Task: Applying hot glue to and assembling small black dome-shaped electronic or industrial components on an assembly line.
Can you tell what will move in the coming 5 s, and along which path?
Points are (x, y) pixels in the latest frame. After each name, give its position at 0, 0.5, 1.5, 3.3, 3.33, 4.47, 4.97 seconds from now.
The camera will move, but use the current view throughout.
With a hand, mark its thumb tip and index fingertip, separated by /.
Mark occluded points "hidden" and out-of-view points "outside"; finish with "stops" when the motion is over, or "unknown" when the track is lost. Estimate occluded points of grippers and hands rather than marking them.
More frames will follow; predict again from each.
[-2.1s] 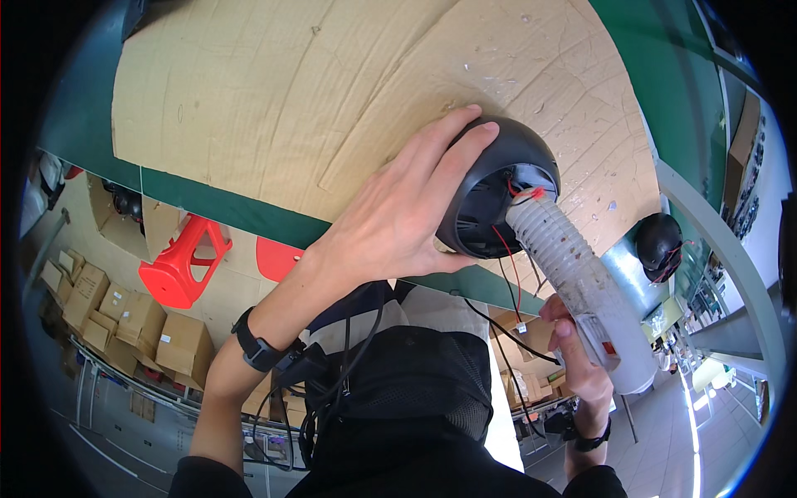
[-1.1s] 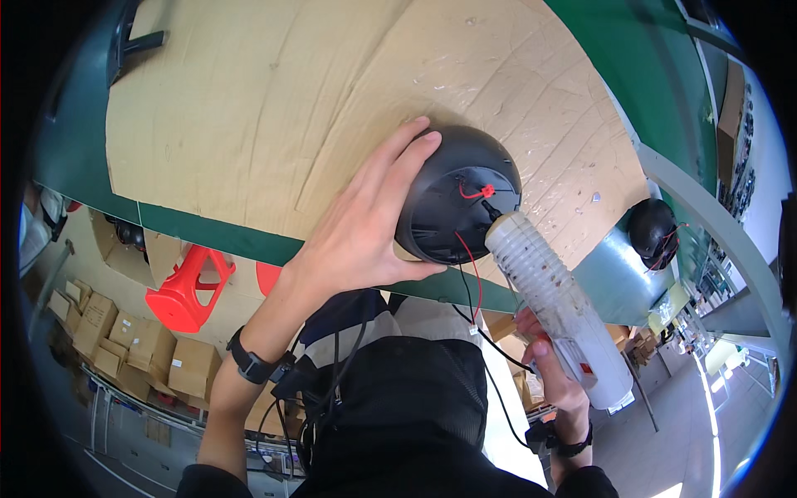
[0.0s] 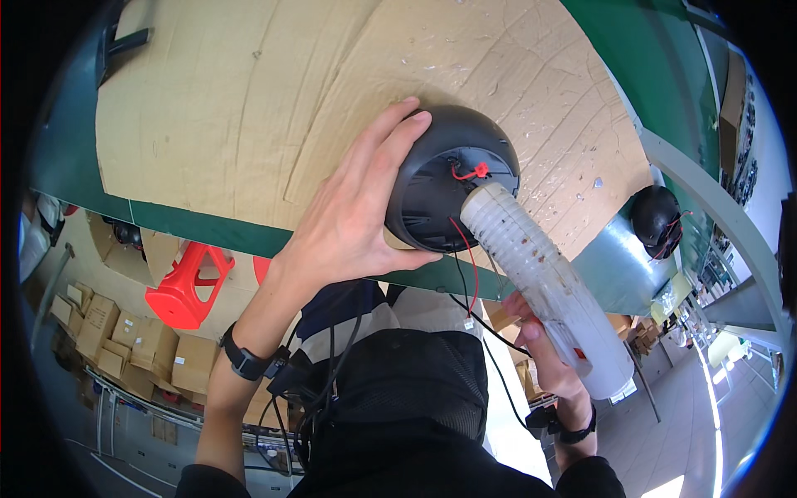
white hot glue gun: (549, 289) (558, 304) (558, 315) (558, 324) (559, 325) (564, 327) (578, 265)
black dome housing with wires: (452, 178) (454, 179) (450, 178) (450, 178) (451, 178) (459, 178) (423, 179)
left hand: (425, 250)/(426, 112) (427, 248)/(432, 115) (431, 248)/(421, 113) (432, 247)/(421, 109) (433, 247)/(420, 108) (426, 244)/(415, 109) (399, 249)/(380, 104)
right hand: (514, 331)/(519, 301) (514, 341)/(524, 306) (537, 349)/(541, 328) (537, 354)/(542, 331) (538, 354)/(542, 330) (507, 386)/(510, 356) (566, 282)/(565, 269)

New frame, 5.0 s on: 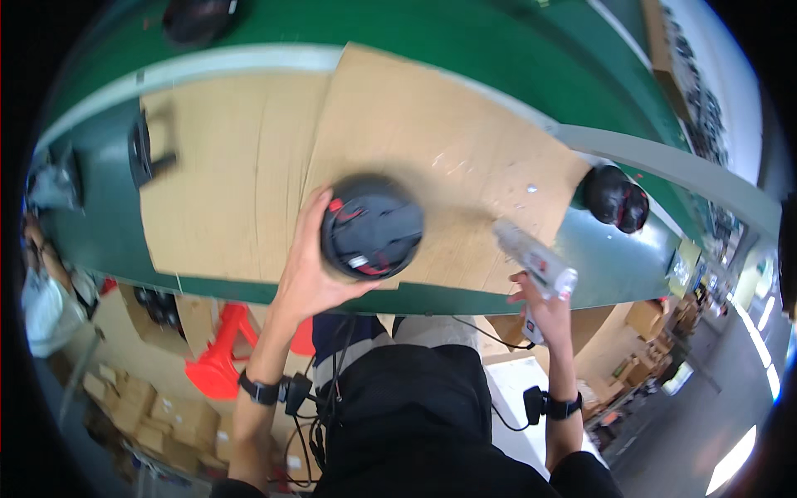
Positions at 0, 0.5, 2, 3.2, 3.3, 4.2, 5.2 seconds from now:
white hot glue gun: (537, 261) (551, 317) (545, 336) (476, 222) (475, 218) (480, 197) (477, 192)
black dome housing with wires: (371, 228) (529, 223) (646, 227) stops
black dome housing with wires: (199, 17) (199, 17) (312, 15) (351, 179) (353, 178) (352, 179) (337, 176)
left hand: (373, 281)/(331, 189) (474, 252)/(525, 166) (316, 42)/outside (357, 237)/(364, 225) (360, 247)/(369, 234) (352, 193)/(350, 180) (378, 230)/(382, 213)
right hand: (529, 279)/(529, 269) (536, 323)/(534, 317) (532, 350)/(534, 342) (467, 250)/(466, 232) (465, 247)/(465, 228) (466, 231)/(467, 216) (467, 229)/(476, 214)

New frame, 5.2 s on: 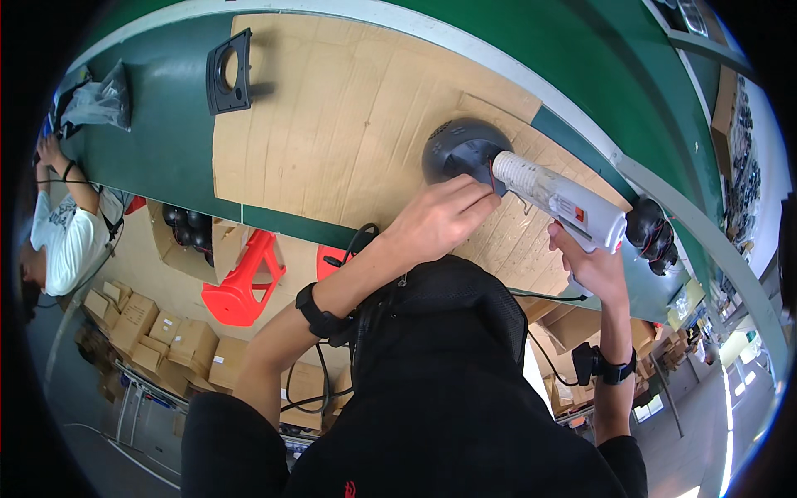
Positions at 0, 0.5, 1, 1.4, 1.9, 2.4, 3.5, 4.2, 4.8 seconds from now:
white hot glue gun: (563, 203) (562, 204) (564, 206) (564, 208) (561, 209) (559, 209) (555, 220) (546, 241) (539, 229)
left hand: (480, 210)/(491, 199) (480, 211)/(491, 200) (480, 192)/(487, 183) (474, 149)/(473, 135) (476, 146)/(471, 136) (476, 147)/(468, 137) (471, 145)/(464, 137) (466, 229)/(446, 234) (458, 248)/(445, 248)
right hand: (550, 230)/(555, 218) (548, 232)/(554, 220) (551, 232)/(557, 224) (550, 236)/(555, 229) (545, 238)/(551, 224) (543, 236)/(548, 221) (538, 247)/(541, 240) (529, 267)/(531, 254) (524, 261)/(529, 238)

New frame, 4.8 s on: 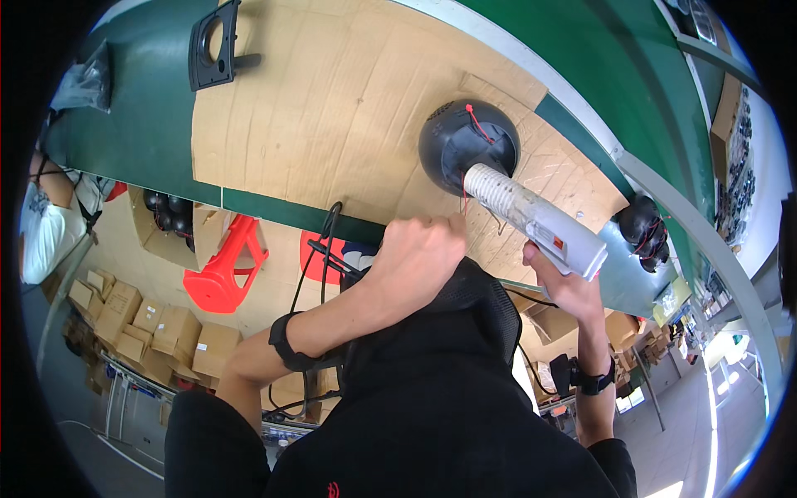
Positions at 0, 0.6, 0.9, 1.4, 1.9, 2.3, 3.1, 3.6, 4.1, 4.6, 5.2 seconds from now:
white hot glue gun: (539, 222) (537, 218) (539, 218) (539, 222) (534, 222) (532, 224) (534, 224) (531, 234) (532, 241) (562, 252) (561, 233)
black dome housing with wires: (470, 148) (470, 149) (469, 148) (470, 147) (477, 148) (476, 149) (479, 149) (479, 148) (469, 147) (455, 140) (455, 133)
left hand: (455, 238)/(440, 237) (451, 236)/(437, 237) (448, 236)/(433, 237) (446, 190)/(425, 193) (485, 128)/(454, 133) (483, 132)/(457, 136) (488, 136)/(460, 139) (486, 138)/(459, 141) (452, 144)/(426, 153) (364, 159)/(373, 123) (398, 156)/(408, 89)
right hand: (524, 254)/(528, 229) (522, 247)/(528, 223) (524, 248)/(528, 224) (525, 250)/(530, 226) (520, 249)/(526, 237) (520, 249)/(526, 239) (519, 253)/(521, 235) (514, 262)/(514, 248) (517, 267)/(514, 247) (548, 266)/(548, 251) (545, 241)/(539, 248)

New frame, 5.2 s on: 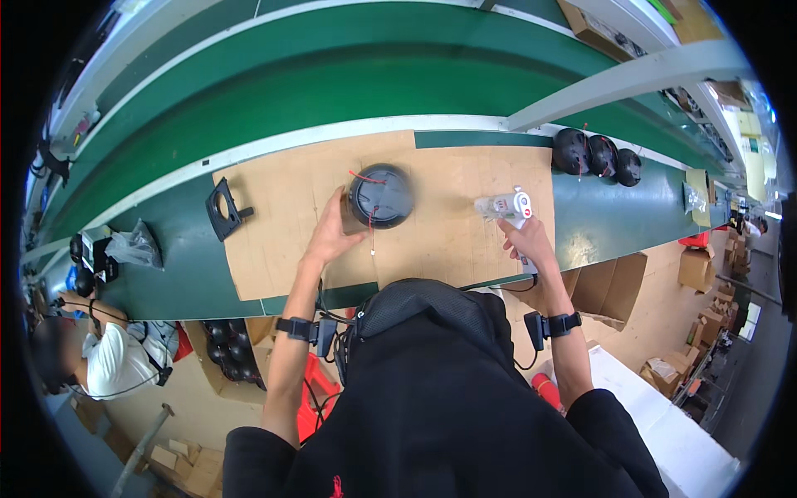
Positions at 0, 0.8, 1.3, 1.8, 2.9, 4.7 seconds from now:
white hot glue gun: (509, 209) (583, 292) (571, 311) (586, 334) (530, 201) (546, 209)
black dome housing with wires: (381, 195) (498, 181) (643, 196) (646, 175) stops
red plastic stool: (318, 392) (318, 392) (318, 392) (318, 392) (318, 392) (429, 322)
left hand: (361, 232)/(343, 189) (481, 221)/(480, 143) (636, 214)/(645, 174) (632, 198)/(619, 165) (352, 257)/(311, 227) (369, 326)/(364, 318)
right hand: (499, 223)/(506, 234) (583, 288)/(581, 280) (565, 310)/(561, 303) (580, 329)/(577, 323) (525, 213)/(525, 218) (547, 237)/(547, 235)

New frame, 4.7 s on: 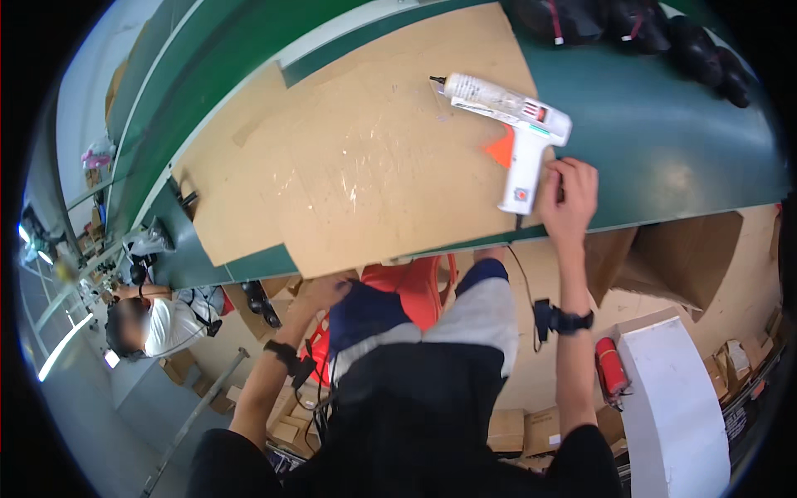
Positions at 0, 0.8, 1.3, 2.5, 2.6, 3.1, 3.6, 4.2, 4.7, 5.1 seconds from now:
red plastic stool: (405, 286) (402, 267) (400, 254) hidden hidden hidden hidden hidden hidden hidden
left hand: (347, 286)/(346, 276) (378, 218)/(390, 216) (402, 162)/(416, 162) (385, 320)/(387, 299) (351, 346)/(356, 324) (258, 341)/(252, 329) (282, 321)/(283, 310) (304, 322)/(303, 305) (263, 276)/(255, 260) (235, 231)/(234, 221)
right hand: (556, 170)/(554, 166) (596, 144)/(593, 132) (485, 225)/(479, 223) (446, 325)/(442, 319) (403, 399)/(396, 390) (337, 396)/(351, 382) (307, 369)/(331, 363) (325, 395)/(350, 402) (285, 388)/(286, 357) (602, 150)/(623, 164)

